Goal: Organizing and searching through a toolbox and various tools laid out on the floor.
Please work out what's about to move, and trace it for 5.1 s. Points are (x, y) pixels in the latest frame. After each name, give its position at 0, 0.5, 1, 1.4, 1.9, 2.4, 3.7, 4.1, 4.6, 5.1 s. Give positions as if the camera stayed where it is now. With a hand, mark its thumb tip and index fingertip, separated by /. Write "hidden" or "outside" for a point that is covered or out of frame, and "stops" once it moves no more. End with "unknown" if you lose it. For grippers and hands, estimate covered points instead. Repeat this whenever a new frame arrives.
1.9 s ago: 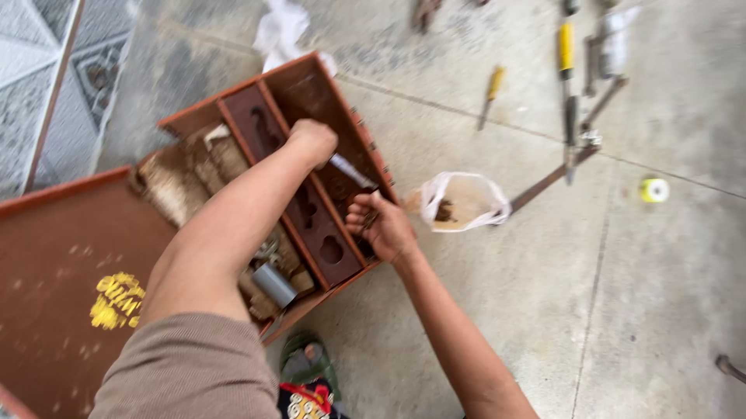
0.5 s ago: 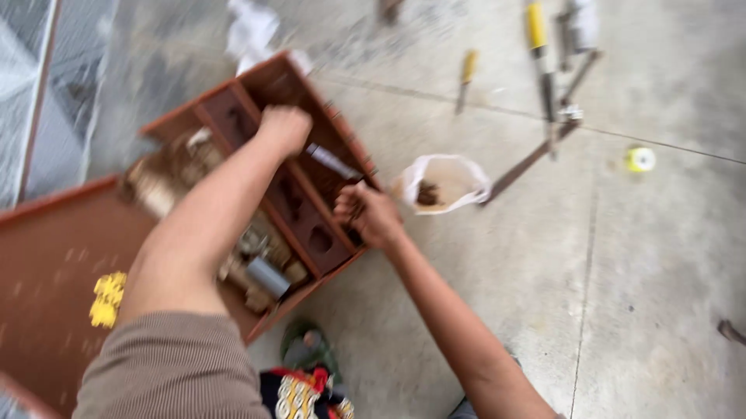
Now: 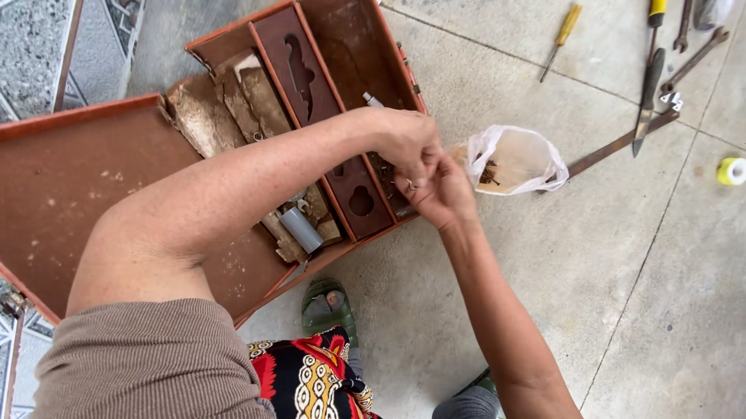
rust-stained plastic bag: (513, 161) (513, 161) (513, 161) (513, 161) (513, 161) (513, 161) (513, 161) (513, 161) (513, 161) (496, 169)
bunch of rusty nails: (420, 186) (461, 198) hidden hidden hidden hidden (406, 180) (440, 178) (486, 176) (536, 174)
brown leather strap: hidden hidden (390, 150) (390, 134) (393, 136) (393, 136) (393, 140) (392, 138) (390, 142) (406, 172)
left hand: (419, 186)/(414, 184) (406, 172)/(422, 166) (385, 131)/(392, 132) (369, 136)/(393, 133) (377, 133)/(394, 132) (382, 136)/(395, 133) (370, 132)/(394, 130) (371, 132)/(393, 131) (371, 140)/(390, 131) (508, 155)/(461, 160)
right hand: (434, 145)/(422, 150) (478, 166)/(463, 168) (437, 176)/(436, 183) (396, 184)/(398, 190) (389, 188)/(393, 188) (393, 182)/(391, 177) (412, 178)/(408, 169) (397, 208)/(390, 201) (399, 201)/(394, 200) (518, 190)/(509, 180)

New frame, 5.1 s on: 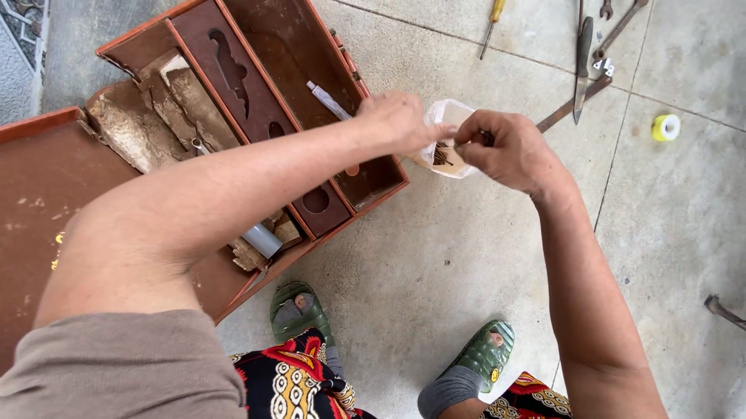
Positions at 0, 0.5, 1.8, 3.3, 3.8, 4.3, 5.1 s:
rust-stained plastic bag: (449, 142) (438, 133) (491, 51) (406, 71) (411, 99) stops
bunch of rusty nails: (480, 139) (441, 140) hidden hidden hidden hidden hidden
left hand: (453, 123)/(410, 136) (420, 125)/(410, 126) (538, 11)/outside (453, 43)/(438, 63) (447, 82)/(435, 70) (409, 75)/(404, 67) (188, 154)/(179, 156)
right hand: (465, 157)/(456, 148) (455, 139)/(451, 128) (561, 69)/(568, 56) (432, 66)/(434, 52) (432, 91)/(435, 76) (454, 86)/(458, 83) (437, 99)/(440, 98)

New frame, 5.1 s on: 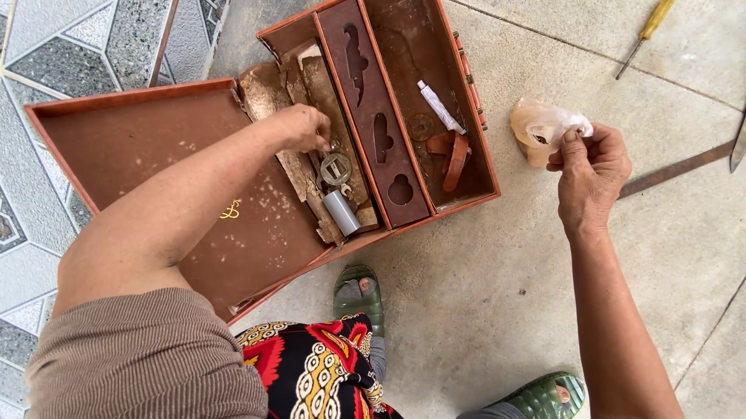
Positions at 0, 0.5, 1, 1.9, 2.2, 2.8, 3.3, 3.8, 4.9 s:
rust-stained plastic bag: (545, 129) (548, 130) (551, 127) (548, 128) (543, 128) (549, 135) (560, 139) (618, 127) (614, 133)
left hand: (326, 150)/(319, 151) (325, 146)/(326, 138) (315, 154)/(323, 145) (421, 160)/(430, 160) (428, 181)/(434, 174) (534, 131)/(551, 128) (574, 122)/(566, 124) (610, 96)/(590, 102) (614, 120)/(615, 98)
right hand: (571, 131)/(575, 131) (570, 135)/(575, 131) (582, 131)/(583, 127) (575, 138)/(573, 138) (572, 140)/(571, 139) (562, 135)/(560, 128) (549, 156)/(581, 124) (685, 98)/(686, 102) (666, 125)/(671, 105)

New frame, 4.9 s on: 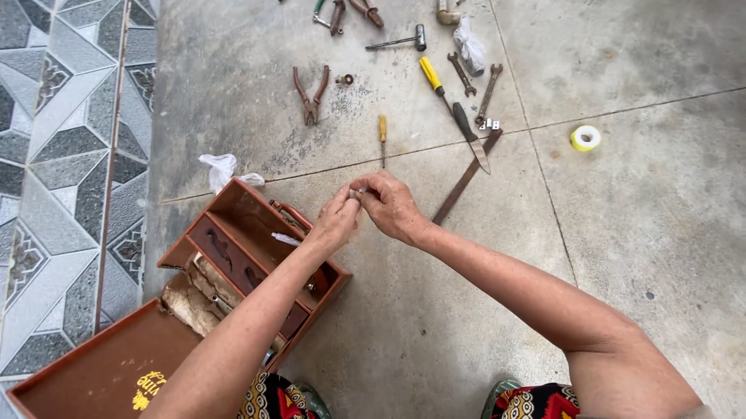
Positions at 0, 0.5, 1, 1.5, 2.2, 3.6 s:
rust-stained plastic bag: (357, 209) (356, 235) (363, 244) (348, 230) (350, 215) (377, 220)
left hand: (357, 202)/(360, 189) (347, 211)/(359, 201) (356, 213)/(366, 227) (352, 198)/(349, 202) (348, 213)/(350, 203) (347, 228)/(348, 224)
right hand: (359, 195)/(349, 187) (353, 202)/(350, 194) (348, 207)/(344, 200) (356, 208)/(353, 197) (351, 219)/(344, 192) (379, 198)/(382, 198)

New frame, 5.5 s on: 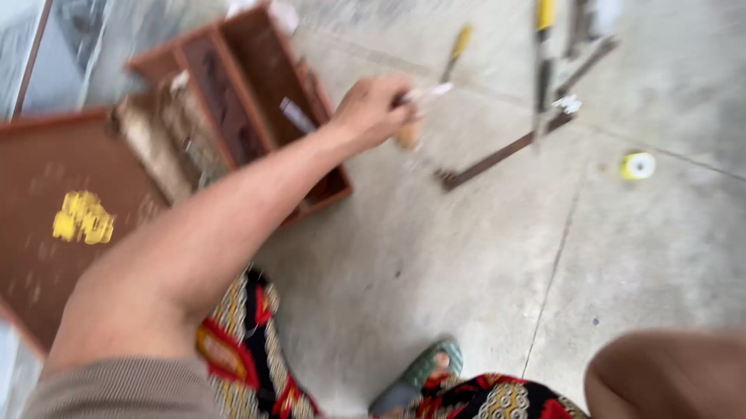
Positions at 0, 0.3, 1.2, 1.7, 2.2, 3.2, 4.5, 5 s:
rust-stained plastic bag: (413, 119) (448, 114) (470, 139) (455, 94) (436, 139) (343, 193) (357, 201) (357, 201)
clean white plastic bag: (266, 9) (266, 9) (266, 9) (266, 9) (266, 9) (266, 9) (266, 9) outside
left hand: (416, 109)/(407, 108) (447, 111)/(429, 112) (453, 136)/(449, 120) (444, 65)/(450, 69) (422, 136)/(423, 125) (327, 198)/(336, 161) (313, 11)/(293, 5) outside
right hand: (561, 212)/(550, 204) (458, 136)/(467, 63) (463, 124)/(468, 123) (482, 107)/(462, 108) (447, 154)/(450, 135) (456, 175)/(459, 167) (437, 216)/(431, 175) (432, 220)/(428, 176)

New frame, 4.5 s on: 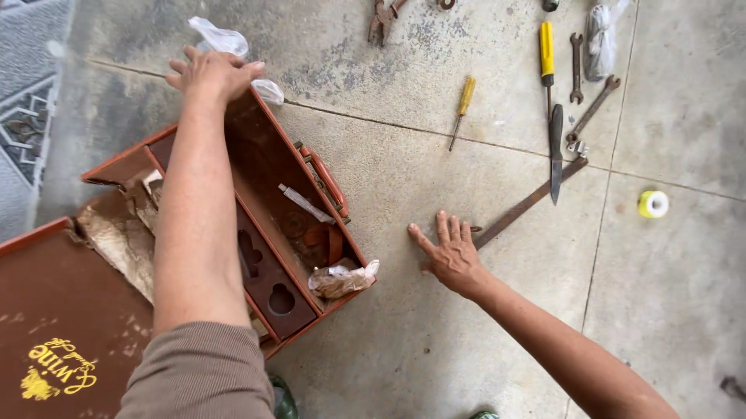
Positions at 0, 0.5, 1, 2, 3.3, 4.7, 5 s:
clean white plastic bag: (224, 42) (265, 11) (495, 215) (526, 266) (471, 277) (440, 245) (449, 255)
left hand: (259, 67)/(234, 60) (259, 10)/outside (473, 209)/(500, 160) (509, 244)/(472, 229) (468, 272)/(452, 242) (404, 207)/(401, 210) (417, 226)/(412, 227)
right hand: (424, 270)/(412, 227) (420, 275)/(409, 230) (520, 225)/(472, 224) (520, 252)/(522, 250) (472, 297)/(479, 241) (480, 264)/(464, 246) (480, 257)/(465, 251)

